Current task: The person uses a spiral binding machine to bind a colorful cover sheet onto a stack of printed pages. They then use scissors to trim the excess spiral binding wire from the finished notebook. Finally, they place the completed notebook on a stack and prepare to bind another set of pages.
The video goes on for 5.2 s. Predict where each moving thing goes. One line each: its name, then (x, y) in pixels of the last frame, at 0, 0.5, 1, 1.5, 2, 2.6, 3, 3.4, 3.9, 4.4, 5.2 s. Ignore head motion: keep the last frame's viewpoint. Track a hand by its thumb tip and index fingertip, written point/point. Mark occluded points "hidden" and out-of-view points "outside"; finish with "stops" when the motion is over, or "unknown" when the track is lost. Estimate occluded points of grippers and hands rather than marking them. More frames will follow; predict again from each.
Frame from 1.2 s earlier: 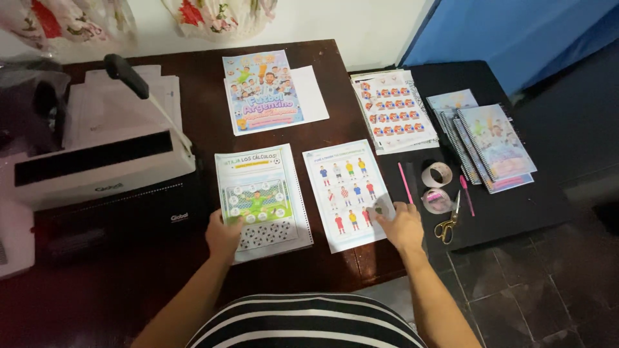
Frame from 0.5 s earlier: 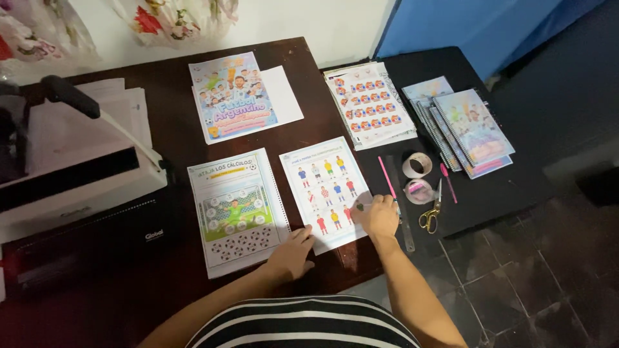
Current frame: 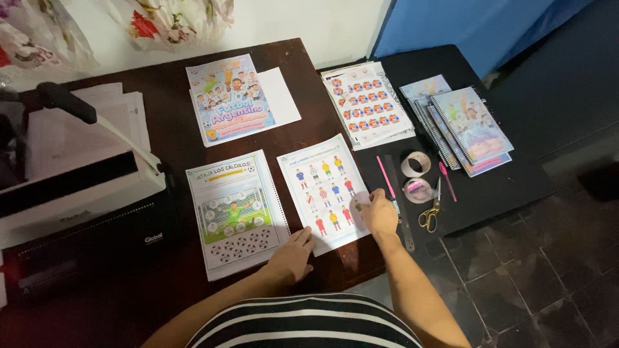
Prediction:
printed sheets with soccer player figures: (325, 194) (341, 164) (225, 207) (159, 219) (162, 218) (161, 240) (149, 236) (145, 241) (144, 242) (130, 248) (124, 246)
binding machine lever with black grip: (99, 120) (99, 120) (99, 120) (99, 120) (99, 120) (99, 120) (99, 120) (99, 120) (99, 120) (99, 120) (201, 230)
left hand: (311, 270)/(313, 238) (304, 245)/(297, 243) (176, 231)/(175, 216) (74, 249)/(71, 237) (85, 248)/(82, 235) (105, 283)/(84, 267) (85, 294)/(59, 280) (118, 305)/(95, 271) (119, 279)/(116, 254) (116, 277)/(117, 254) (115, 270)/(106, 251)
right hand: (363, 205)/(374, 196) (375, 196)/(374, 195) (298, 208)/(285, 198) (204, 221)/(203, 211) (204, 225)/(204, 216) (214, 240)/(223, 217) (207, 232)/(215, 210) (200, 237)/(209, 214) (196, 239)/(206, 217) (81, 88)/(85, 60) (199, 259)/(194, 228)

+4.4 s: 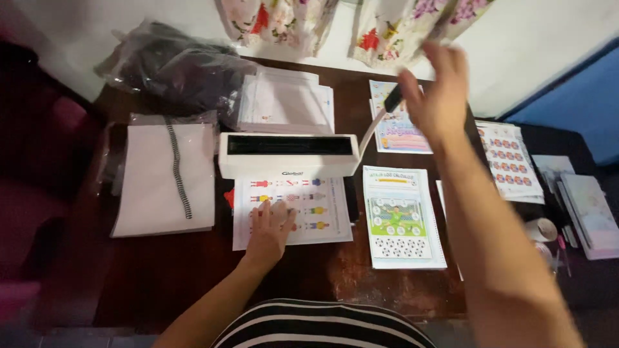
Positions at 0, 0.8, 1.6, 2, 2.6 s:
printed sheets with soccer player figures: (292, 211) (290, 207) (291, 211) (301, 215) (389, 207)
binding machine lever with black grip: (383, 114) (370, 216) (383, 111) stops
left hand: (286, 231)/(292, 212) (289, 225)/(289, 206) (283, 228)/(292, 209) (293, 239)/(294, 229) (373, 219)/(365, 212)
right hand: (398, 80)/(415, 62) (366, 240)/(377, 212) (385, 130)/(416, 87) (440, 273)/(447, 247) (519, 283)/(523, 264)

